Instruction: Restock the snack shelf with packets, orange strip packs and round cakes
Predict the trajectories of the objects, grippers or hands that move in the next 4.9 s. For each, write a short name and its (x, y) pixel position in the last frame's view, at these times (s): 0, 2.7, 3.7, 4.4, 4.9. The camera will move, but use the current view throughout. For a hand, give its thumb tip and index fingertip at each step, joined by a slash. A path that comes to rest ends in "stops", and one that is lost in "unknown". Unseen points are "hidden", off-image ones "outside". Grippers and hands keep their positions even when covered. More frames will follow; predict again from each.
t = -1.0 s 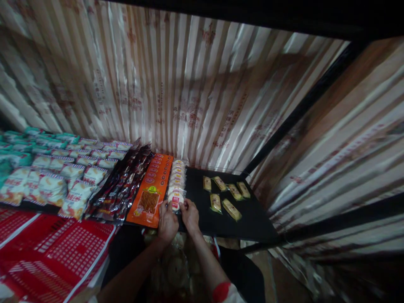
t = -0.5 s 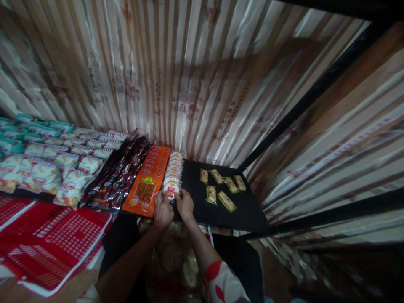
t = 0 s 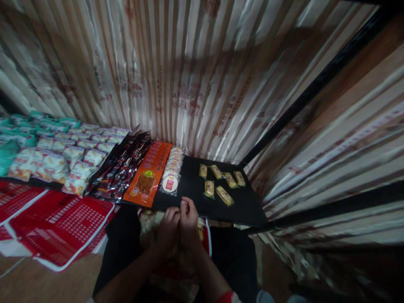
wrapped round white cake with red label: hidden (181, 220) (193, 177) (195, 160) (191, 156)
left hand: (178, 220)/(184, 213) (176, 219)/(175, 212) (188, 178)/(187, 171) (195, 163)/(192, 158) (193, 162)/(192, 159)
right hand: (185, 203)/(182, 200) (186, 226)/(186, 218) (197, 179)/(196, 178) (198, 163)/(197, 165) (195, 159)/(196, 159)

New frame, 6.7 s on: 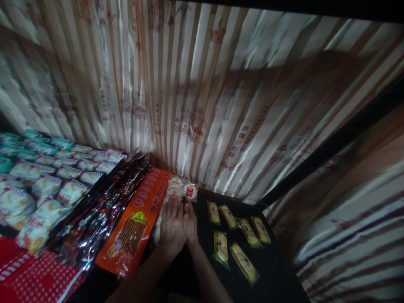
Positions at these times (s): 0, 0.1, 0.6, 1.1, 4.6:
left hand: (185, 214)/(185, 203) (178, 218)/(177, 205) (167, 219)/(170, 206) (169, 219)/(169, 206) outside/(163, 300)

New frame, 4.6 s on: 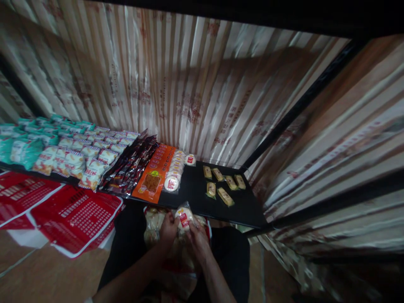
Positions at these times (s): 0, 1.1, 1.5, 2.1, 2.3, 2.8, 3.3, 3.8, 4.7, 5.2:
wrapped round white cake with red label: (184, 218) (192, 191) (193, 183) (193, 170) (193, 169) (192, 165) stops
left hand: (180, 216)/(176, 214) (187, 189)/(186, 184) (190, 190)/(189, 183) (195, 179)/(192, 175) (196, 176)/(193, 173) (195, 174)/(197, 170) (194, 171)/(195, 167) (194, 170)/(194, 167) (194, 186)/(198, 182) (189, 202)/(193, 198)
right hand: (189, 220)/(187, 216) (197, 194)/(195, 195) (198, 184)/(196, 186) (198, 173)/(196, 174) (198, 171)/(196, 172) (198, 168)/(195, 169) (197, 165)/(196, 163) (196, 165)/(195, 164) (195, 185)/(193, 180) (192, 201)/(189, 195)

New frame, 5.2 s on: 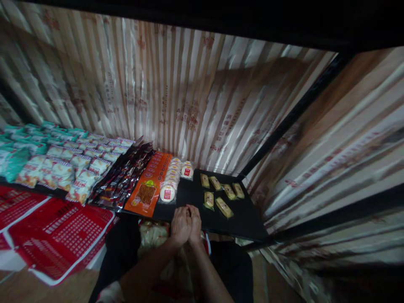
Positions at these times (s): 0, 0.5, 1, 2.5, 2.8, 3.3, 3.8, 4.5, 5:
wrapped round white cake with red label: hidden hidden hidden (171, 241) (170, 240) (173, 239) (175, 242) (178, 243) (183, 228)
left hand: (186, 215)/(189, 210) (175, 238)/(180, 235) (162, 258)/(168, 248) (171, 250)/(172, 239) (169, 244)/(170, 238) (166, 242)/(170, 234) (170, 240)/(177, 239) (179, 228)/(179, 232) (178, 218)/(179, 219)
right hand: (189, 213)/(186, 206) (182, 238)/(175, 230) unknown

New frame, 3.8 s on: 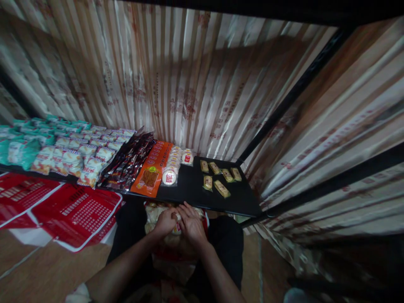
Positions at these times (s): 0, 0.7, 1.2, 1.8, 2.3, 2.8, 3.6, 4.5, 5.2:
wrapped round white cake with red label: (177, 217) (180, 217) (184, 205) (187, 193) (189, 184) (190, 175) (189, 165) (189, 161) (188, 161)
left hand: (173, 215)/(179, 215) (180, 204)/(180, 209) (179, 196)/(180, 197) (182, 188)/(182, 190) (181, 181)/(183, 178) (185, 178)/(185, 172) (190, 171)/(188, 167) stops
right hand: (181, 220)/(176, 209) (186, 214)/(184, 211) (189, 203)/(189, 203) (193, 192)/(192, 192) (195, 185)/(194, 185) (195, 177)/(194, 178) (194, 167)/(194, 167) (193, 165)/(194, 162) (193, 164)/(193, 162)

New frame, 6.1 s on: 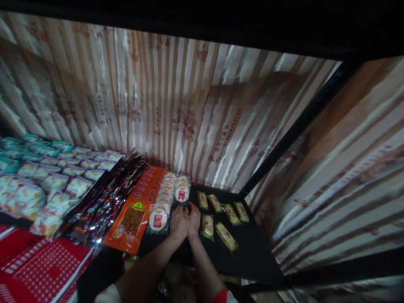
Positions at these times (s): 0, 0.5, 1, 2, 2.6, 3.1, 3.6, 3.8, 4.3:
wrapped round white cake with red label: hidden hidden hidden hidden (152, 287) (156, 293) (160, 291) (160, 293) (165, 292)
left hand: (184, 211)/(184, 206) (180, 236)/(182, 235) (164, 283)/(171, 276) (134, 298)/(141, 286) (147, 293)/(152, 279) unknown
right hand: (188, 209)/(188, 204) (186, 237)/(182, 227) (171, 278)/(163, 266) outside (155, 299)/outside (163, 302)/(156, 296) outside outside (180, 293)/(184, 276)

